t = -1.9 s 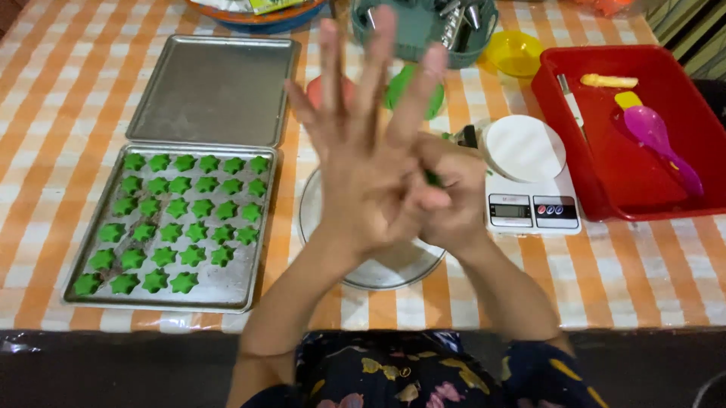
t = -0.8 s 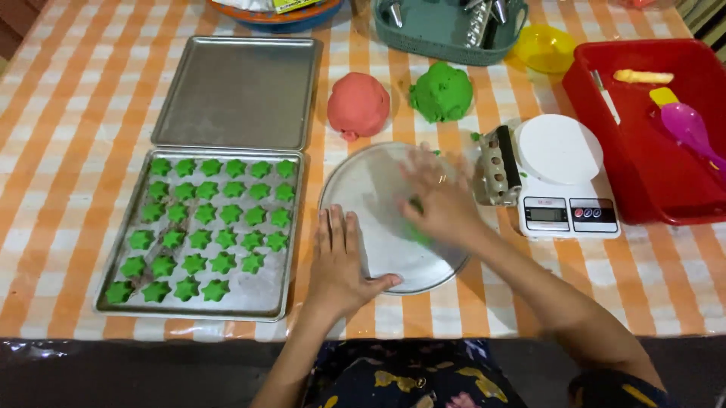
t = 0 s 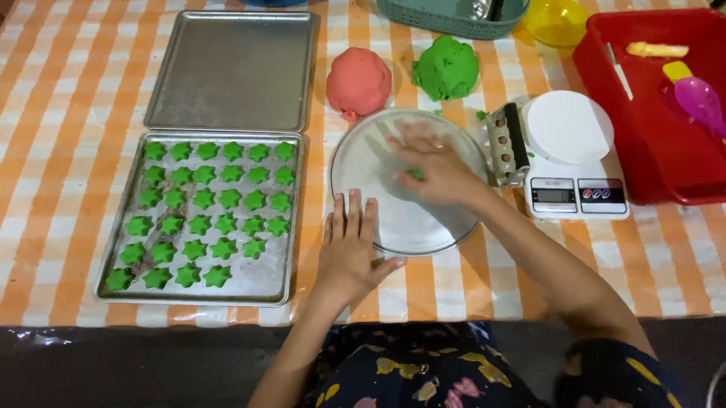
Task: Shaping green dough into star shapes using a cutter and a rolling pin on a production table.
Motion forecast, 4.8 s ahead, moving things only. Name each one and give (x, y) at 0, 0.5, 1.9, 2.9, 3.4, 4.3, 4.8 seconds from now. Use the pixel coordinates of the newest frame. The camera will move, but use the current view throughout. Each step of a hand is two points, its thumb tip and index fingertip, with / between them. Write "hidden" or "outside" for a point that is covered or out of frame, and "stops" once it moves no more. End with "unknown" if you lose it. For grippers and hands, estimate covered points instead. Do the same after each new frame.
small green dough ball: (417, 177) (414, 222) (415, 223) (408, 198) (404, 186) (421, 199) (421, 164)
left hand: (406, 262)/(370, 202) (366, 214)/(360, 171) (386, 83)/(365, 51) (428, 149)/(417, 134) (367, 146)/(393, 173) (402, 149)/(419, 151) (394, 138)/(409, 148)
right hand: (403, 180)/(396, 151) (392, 217)/(394, 214) (397, 219)/(395, 212) (435, 134)/(417, 122) (400, 189)/(395, 190) (436, 143)/(417, 182) (467, 126)/(424, 135)

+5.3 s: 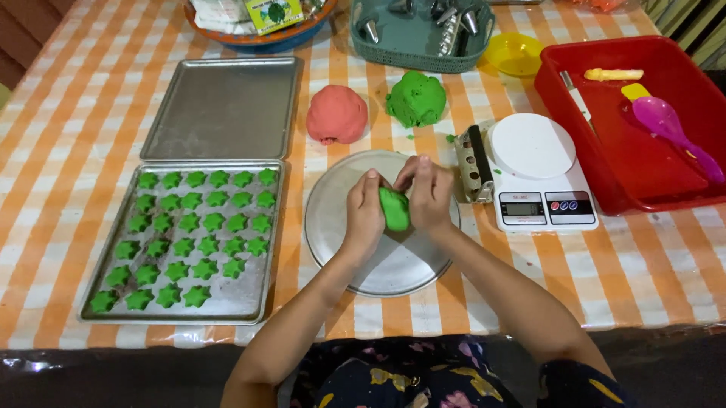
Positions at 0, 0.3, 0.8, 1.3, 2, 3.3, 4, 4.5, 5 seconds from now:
small green dough ball: (394, 209) (381, 198) (387, 204) (381, 214) (388, 196) (402, 206) (411, 218) (379, 198) (383, 188)
left hand: (368, 170)/(388, 193) (352, 168)/(375, 186) (362, 169)/(379, 190) (352, 171)/(374, 154) (367, 166)/(383, 180) (399, 175)/(403, 177) (410, 185)/(415, 196) (369, 161)/(382, 174) (374, 166)/(386, 160)
right hand: (425, 155)/(393, 187) (405, 162)/(380, 177) (405, 159)/(380, 187) (374, 167)/(370, 193) (415, 149)/(389, 173) (415, 143)/(404, 184) (424, 143)/(395, 153) (379, 166)/(366, 152) (373, 173)/(360, 162)

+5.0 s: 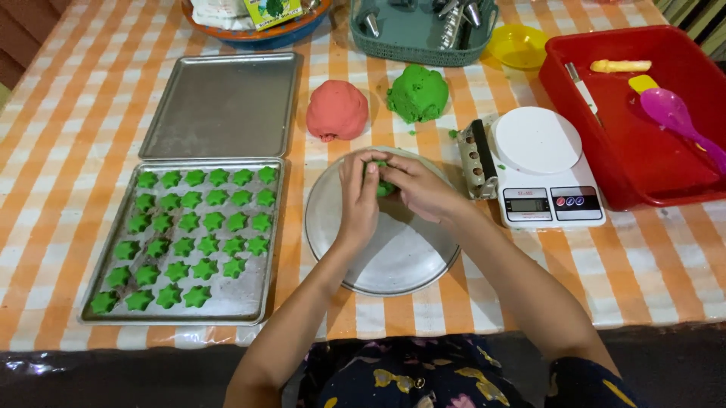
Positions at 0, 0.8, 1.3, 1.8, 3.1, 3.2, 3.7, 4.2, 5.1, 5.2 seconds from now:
small green dough ball: (383, 181) (384, 169) (384, 166) (386, 181) (388, 194) (395, 181) (391, 160) (385, 161) (397, 184) (393, 182)
left hand: (373, 157)/(386, 152) (395, 193)/(379, 136) (393, 172)/(386, 143) (393, 166)/(391, 157) (361, 158)/(372, 146) (384, 164)/(384, 148) (390, 161)/(381, 138) (375, 157)/(372, 144) (390, 164)/(391, 151) (381, 162)/(388, 152)
right hand: (373, 165)/(360, 154) (388, 179)/(370, 156) (394, 155)/(375, 137) (387, 151)/(367, 137) (378, 159)/(382, 190) (396, 142)/(389, 173) (405, 142)/(402, 124) (411, 133)/(385, 123) (404, 136)/(382, 130) (409, 136)/(384, 132)

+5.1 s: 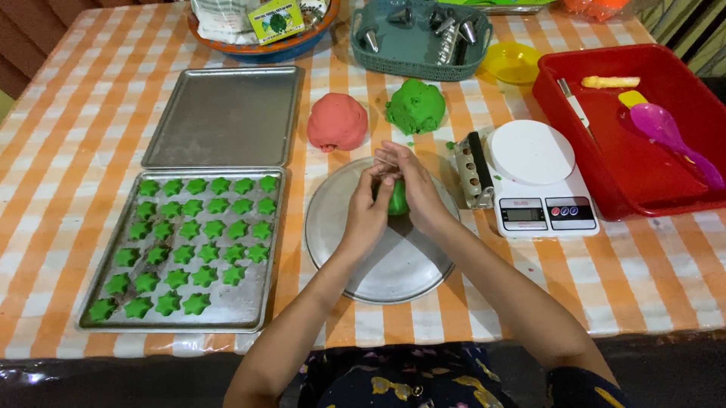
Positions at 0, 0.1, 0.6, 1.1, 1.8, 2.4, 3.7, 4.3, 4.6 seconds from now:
small green dough ball: (396, 196) (392, 194) (377, 200) (379, 200) (387, 207) (413, 212) hidden (381, 208) (388, 220)
left hand: (389, 177)/(389, 164) (380, 174)/(386, 165) (353, 167)/(361, 151) (346, 168)/(378, 159) (366, 282)/(346, 242) stops
right hand: (402, 150)/(381, 143) (407, 150)/(383, 146) (380, 163)/(364, 177) (372, 185)/(360, 181) (353, 177)/(350, 142) (397, 196)/(397, 157) (335, 244)/(331, 210) (326, 192)/(321, 163) (362, 230)/(356, 195)

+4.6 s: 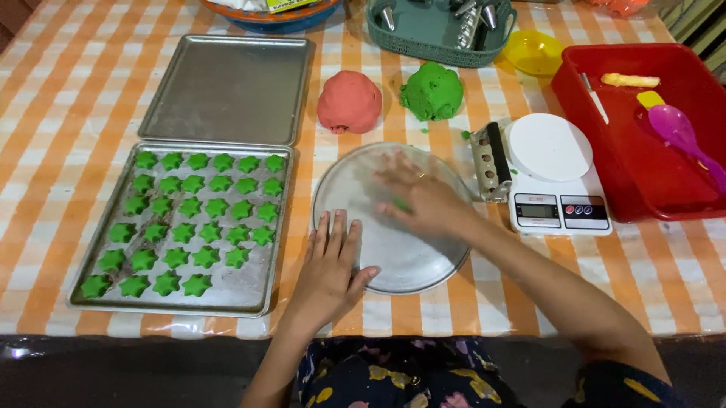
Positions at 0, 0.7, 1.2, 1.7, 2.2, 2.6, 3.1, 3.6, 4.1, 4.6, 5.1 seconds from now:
small green dough ball: (404, 205) hidden hidden (421, 192) (406, 205) (404, 199) (401, 191) (408, 198) (398, 197) stops
right hand: (377, 214)/(371, 178) (374, 234)/(362, 200) (330, 189)/(330, 159) (405, 165)/(406, 130) (389, 186)/(384, 156) (321, 198)/(323, 151) (362, 169)/(361, 150) (370, 187)/(362, 164) (359, 155)/(357, 150) (386, 150)/(366, 150) (565, 149)/(565, 132)

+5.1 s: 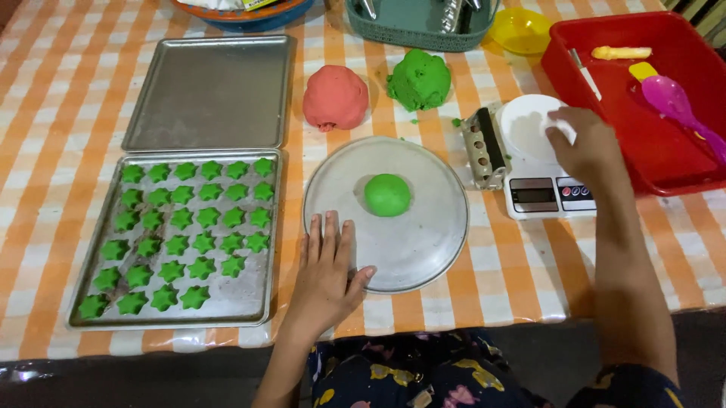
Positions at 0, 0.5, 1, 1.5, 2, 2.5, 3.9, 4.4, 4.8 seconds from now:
steel rolling pin: (584, 76) (584, 76) (602, 97) (614, 90) (528, 89) (398, 175) (398, 195) (394, 184) (388, 168)
left hand: (371, 268)/(349, 220) (372, 267)/(349, 219) (371, 269)/(349, 220) (398, 242)/(389, 192) (355, 181)/(332, 142) (362, 187)/(358, 165) (384, 202)/(356, 175) (374, 153)/(365, 125) (353, 125)/(349, 118)
right hand: (554, 128)/(553, 110) (629, 107)/(631, 89) (629, 144)/(620, 152) (626, 126)/(624, 138) (537, 129)/(538, 100) (430, 184)/(422, 165) (407, 177)/(406, 147) (410, 168)/(392, 132) (397, 140)/(393, 108)

